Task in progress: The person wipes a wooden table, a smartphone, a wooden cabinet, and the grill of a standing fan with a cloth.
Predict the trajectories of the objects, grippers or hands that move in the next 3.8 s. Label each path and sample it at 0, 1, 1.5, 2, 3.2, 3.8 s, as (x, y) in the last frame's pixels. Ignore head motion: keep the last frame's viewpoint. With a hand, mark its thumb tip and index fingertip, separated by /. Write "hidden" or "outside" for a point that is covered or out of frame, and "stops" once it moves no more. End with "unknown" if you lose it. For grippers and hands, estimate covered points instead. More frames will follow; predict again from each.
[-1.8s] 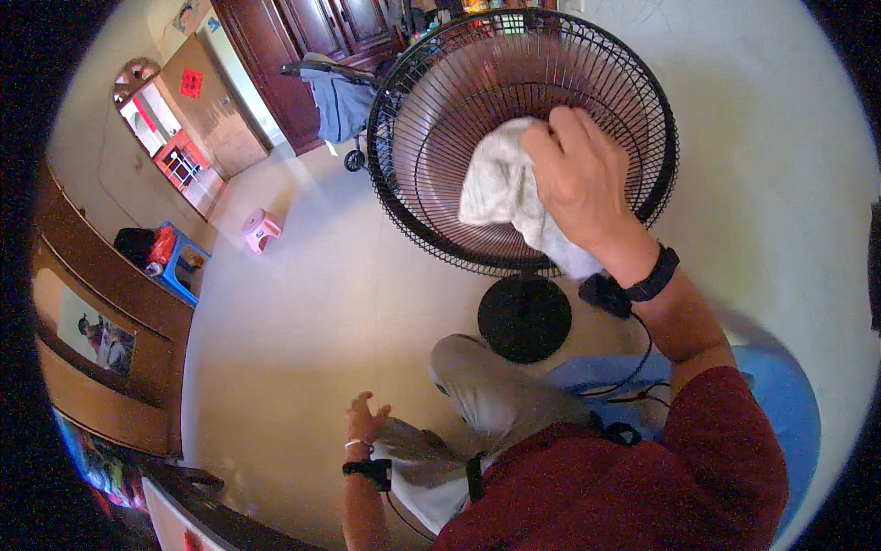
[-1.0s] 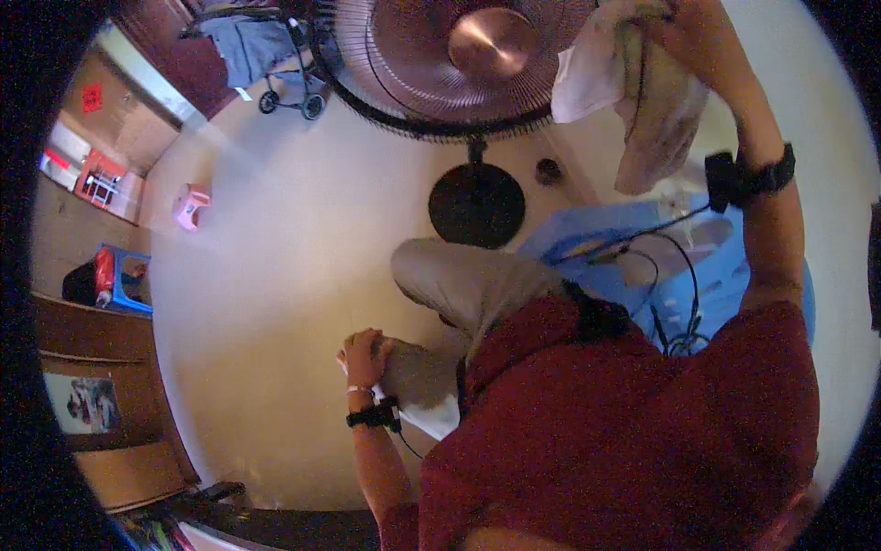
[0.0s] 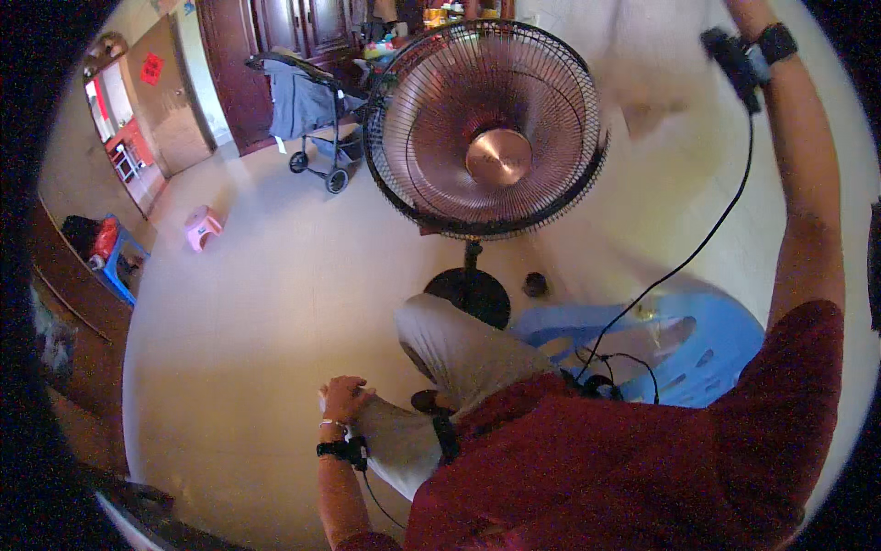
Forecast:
white cleaning cloth: (658, 76) (557, 165) (471, 380) (481, 397) (386, 262) (292, 178)
left hand: (372, 393)/(364, 387) (405, 412)/(394, 398) (420, 433)/(407, 420) (481, 451)/(459, 443) (437, 504)/(424, 506) (311, 439)/(306, 444)
right hand: outside (577, 90)/(565, 75) (494, 341)/(479, 336) (509, 402)/(494, 392) (374, 216)/(367, 204) (297, 156)/(296, 151)

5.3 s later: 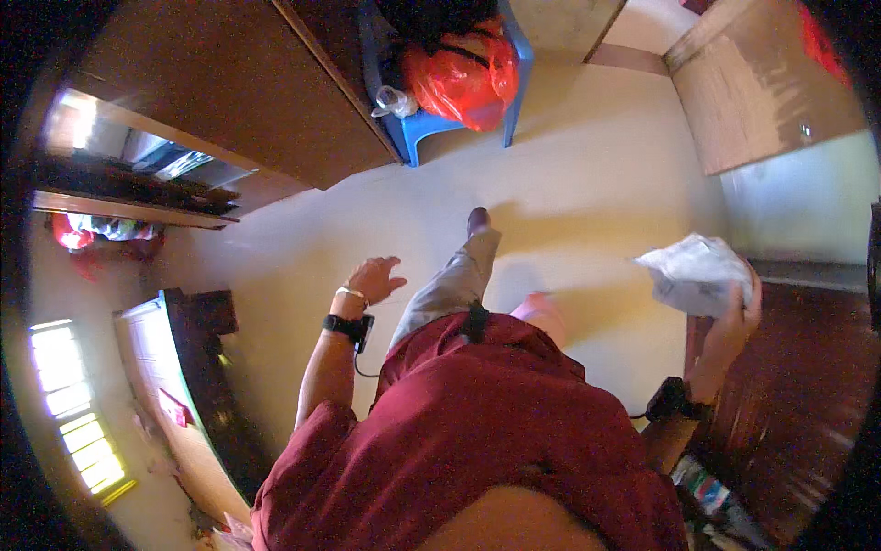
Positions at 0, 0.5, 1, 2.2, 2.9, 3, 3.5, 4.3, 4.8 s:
white cleaning cloth: (695, 274) (701, 174) outside outside outside outside (567, 33) (441, 77) (323, 144)
left hand: (405, 283)/(399, 264) (395, 330)/(381, 313) (371, 106)/(373, 114) (415, 155)/(406, 148) (485, 158)/(462, 165) (487, 126)/(468, 136) (547, 166)/(530, 183) (574, 217)/(573, 241) (552, 253)/(561, 258)
right hand: (737, 280)/(740, 266) (715, 147)/(713, 135) outside outside outside outside (564, 19)/(560, 25) (422, 77)/(429, 84) (318, 151)/(321, 151)

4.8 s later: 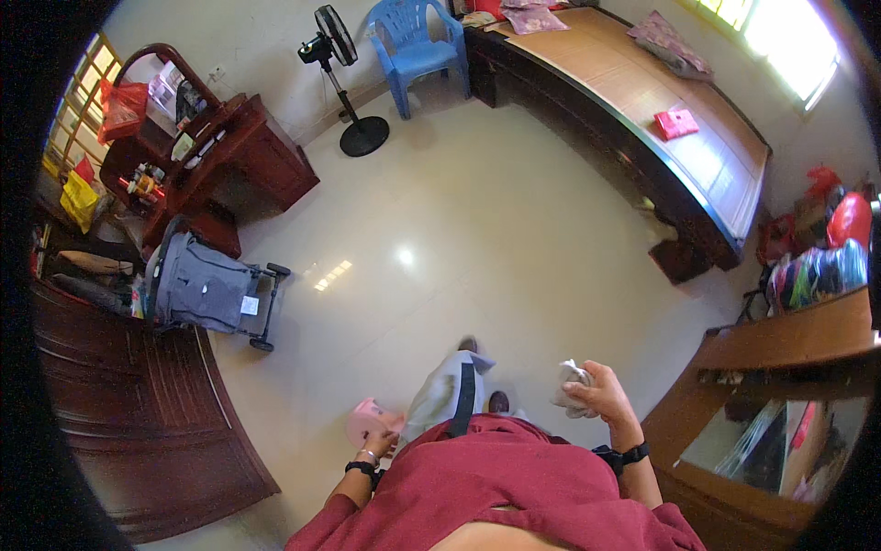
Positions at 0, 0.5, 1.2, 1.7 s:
white cleaning cloth: (574, 388) (554, 253) (565, 122) (495, 77)
left hand: (398, 433)/(398, 433) (403, 326)/(404, 332) (461, 291)/(462, 305) (479, 248)/(476, 252)
right hand: (568, 382)/(576, 379) (559, 251)/(565, 250) (561, 114)/(562, 115) (495, 70)/(496, 74)

